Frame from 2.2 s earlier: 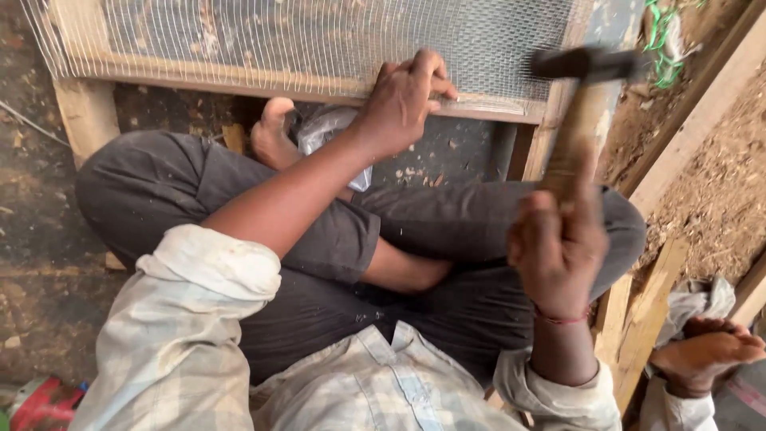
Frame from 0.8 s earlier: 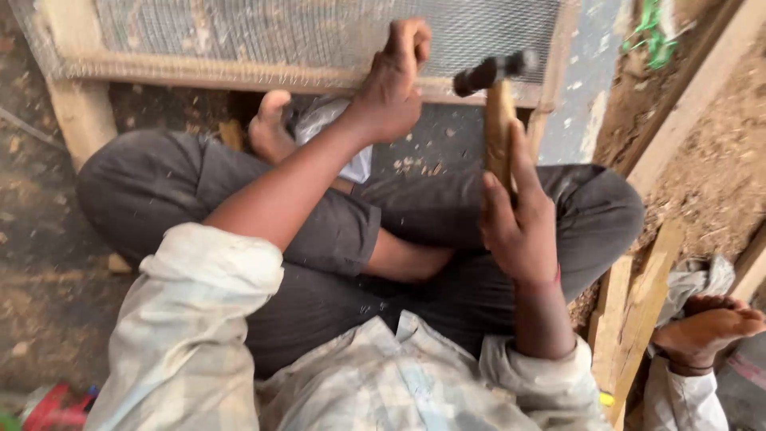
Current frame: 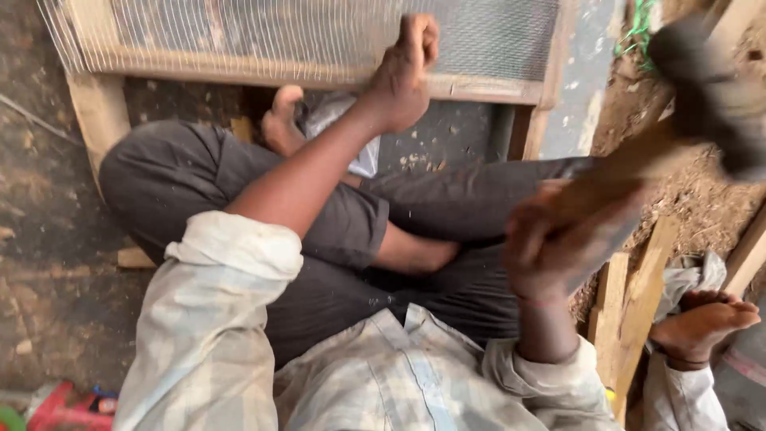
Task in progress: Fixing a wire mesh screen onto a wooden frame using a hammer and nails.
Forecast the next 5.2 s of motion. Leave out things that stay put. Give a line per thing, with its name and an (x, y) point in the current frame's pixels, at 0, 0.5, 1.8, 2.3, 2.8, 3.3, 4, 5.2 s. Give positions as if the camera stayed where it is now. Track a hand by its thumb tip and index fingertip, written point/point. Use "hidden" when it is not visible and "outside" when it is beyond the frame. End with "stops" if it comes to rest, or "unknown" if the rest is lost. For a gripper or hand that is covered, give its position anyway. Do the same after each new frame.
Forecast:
ball-peen hammer with wooden handle: (646, 150) (511, 128) (530, 131) (525, 128) (524, 125) (530, 123) (437, 86) (509, 64)
left hand: (414, 72)/(433, 37) (387, 124)/(384, 124) (382, 64)/(381, 52) (366, 56)/(360, 69) (375, 71)/(364, 75) (379, 71)/(370, 70) (375, 74)/(381, 66) (371, 82)/(376, 73)
right hand: (531, 203)/(552, 181) (496, 175)/(524, 117) (520, 176)/(541, 118) (521, 169)/(541, 114) (521, 162)/(542, 109) (524, 164)/(548, 109) (449, 142)/(447, 70) (491, 138)/(538, 67)

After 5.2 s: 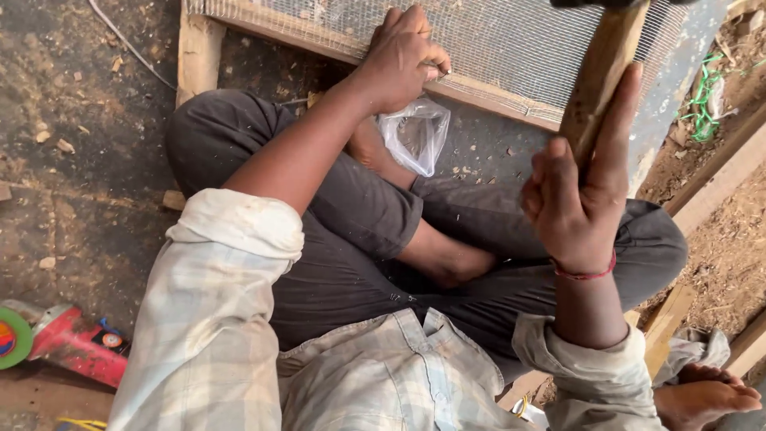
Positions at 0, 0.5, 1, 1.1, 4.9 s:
ball-peen hammer with wooden handle: (602, 72) (596, 72) (710, 104) (548, 69) (465, 113)
left hand: (439, 78)/(446, 71) (433, 74)/(438, 71) (425, 74)/(422, 26) (426, 72)/(423, 31) unknown
right hand: (565, 139)/(628, 80) (556, 141)/(613, 78) (613, 143)/(670, 84) (548, 139)/(571, 78) (470, 165)/(481, 112)

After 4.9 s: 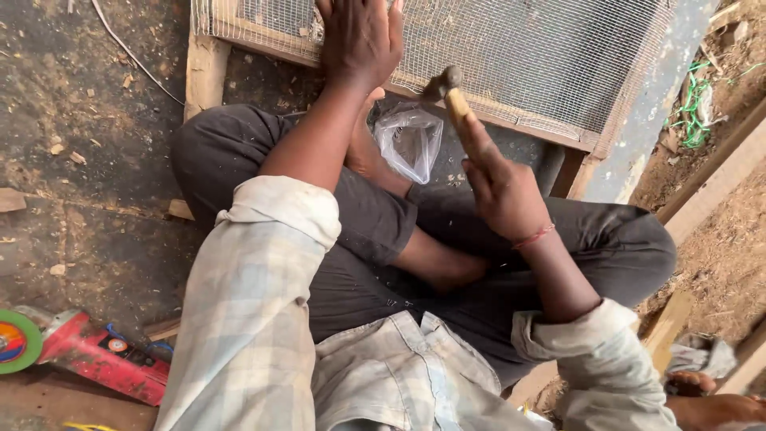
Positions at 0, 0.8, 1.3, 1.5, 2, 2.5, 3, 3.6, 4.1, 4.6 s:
ball-peen hammer with wooden handle: (460, 114) (513, 131) (544, 119) (542, 112) (551, 115) (549, 117) (552, 114) (554, 114) (555, 115) (472, 104)
wooden frame with wire mesh: (449, 42) (489, 39) (514, 41) stops
right hand: (466, 165)/(475, 112) (496, 177)/(533, 124) (523, 166)/(567, 115) (524, 161)/(565, 110) (530, 162)/(571, 109) (531, 163)/(569, 109) (534, 157)/(571, 106) (535, 157)/(574, 106) (536, 159)/(573, 103) (475, 160)/(488, 93)

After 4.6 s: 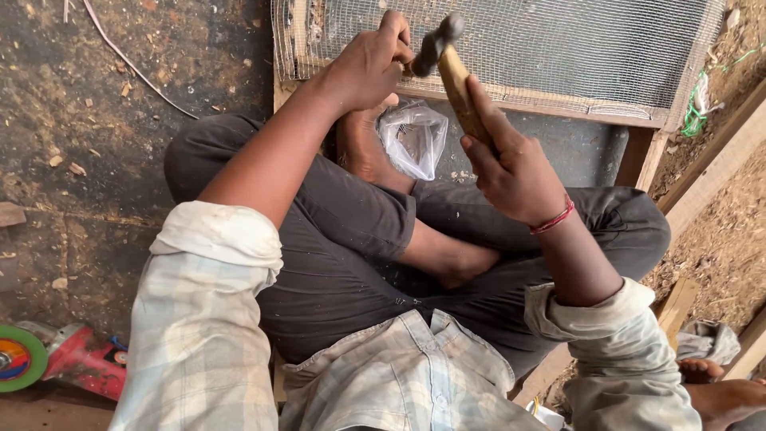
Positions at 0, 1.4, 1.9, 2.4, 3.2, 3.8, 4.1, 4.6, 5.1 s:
ball-peen hammer with wooden handle: (460, 89) (435, 102) (438, 102) (444, 104) (449, 124) (494, 125) (498, 125) (500, 124) (507, 119)
left hand: (395, 58)/(401, 36) (378, 41)/(375, 2) (376, 43)/(369, 0) (379, 41)/(374, 7) (396, 63)/(399, 37) (418, 148)/(415, 149) (424, 146)/(420, 149) (363, 70)/(359, 69) (347, 61)/(352, 57)
right hand: (466, 143)/(474, 77) (459, 151)/(465, 95) (453, 147)/(466, 96) (462, 143)/(465, 88) (459, 167)/(465, 119) (489, 166)/(512, 113) (494, 164)/(515, 113) (496, 164)/(515, 113) (504, 155)/(522, 104)

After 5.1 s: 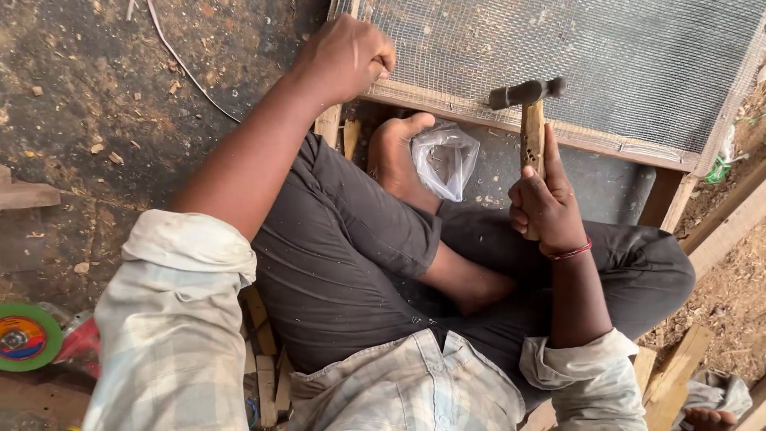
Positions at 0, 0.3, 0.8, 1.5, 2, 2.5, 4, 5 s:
ball-peen hammer with wooden handle: (533, 138) (533, 138) (535, 137) (537, 134) (427, 91) (449, 75) (566, 76) (537, 55)
left hand: (384, 66)/(389, 62) (386, 70)/(388, 65) (389, 68)/(387, 66) (387, 80)/(382, 70) (371, 75)/(381, 69) (345, 66)/(381, 68) (367, 88)/(339, 36) (362, 83)/(320, 64)
right hand: (526, 171)/(548, 125) (526, 170)/(548, 125) (528, 168)/(550, 123) (528, 169)/(551, 122) (434, 144)/(446, 80) (445, 133)/(466, 69) (499, 146)/(574, 95) (523, 144)/(511, 121)

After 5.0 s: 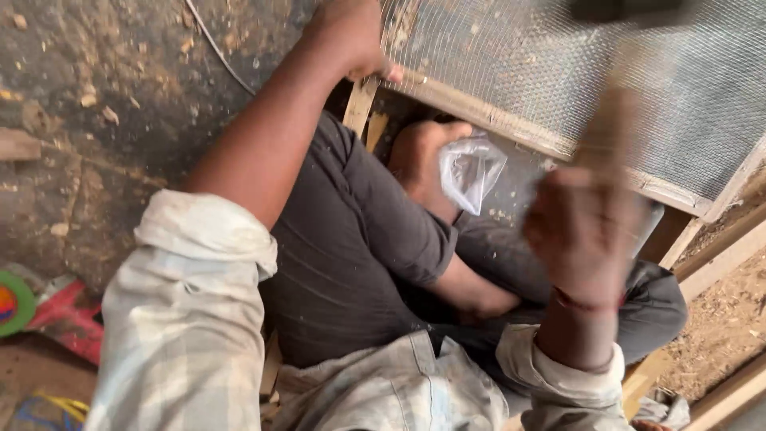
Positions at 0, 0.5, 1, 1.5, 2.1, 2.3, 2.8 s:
ball-peen hammer with wooden handle: (616, 102) (480, 117) (489, 96) (506, 96) (624, 79) (594, 111) (457, 115)
left hand: (397, 73)/(357, 42) (391, 74)/(355, 41) (377, 70)/(349, 41) (384, 70)/(345, 51) (383, 68)/(346, 55) (382, 71)/(347, 56) (391, 65)/(353, 42)
right hand: (575, 188)/(569, 161) (496, 181)/(491, 148) (500, 147)/(505, 89) (532, 131)/(511, 105) (589, 142)/(564, 144) (524, 174)/(545, 138) (467, 164)/(468, 116)

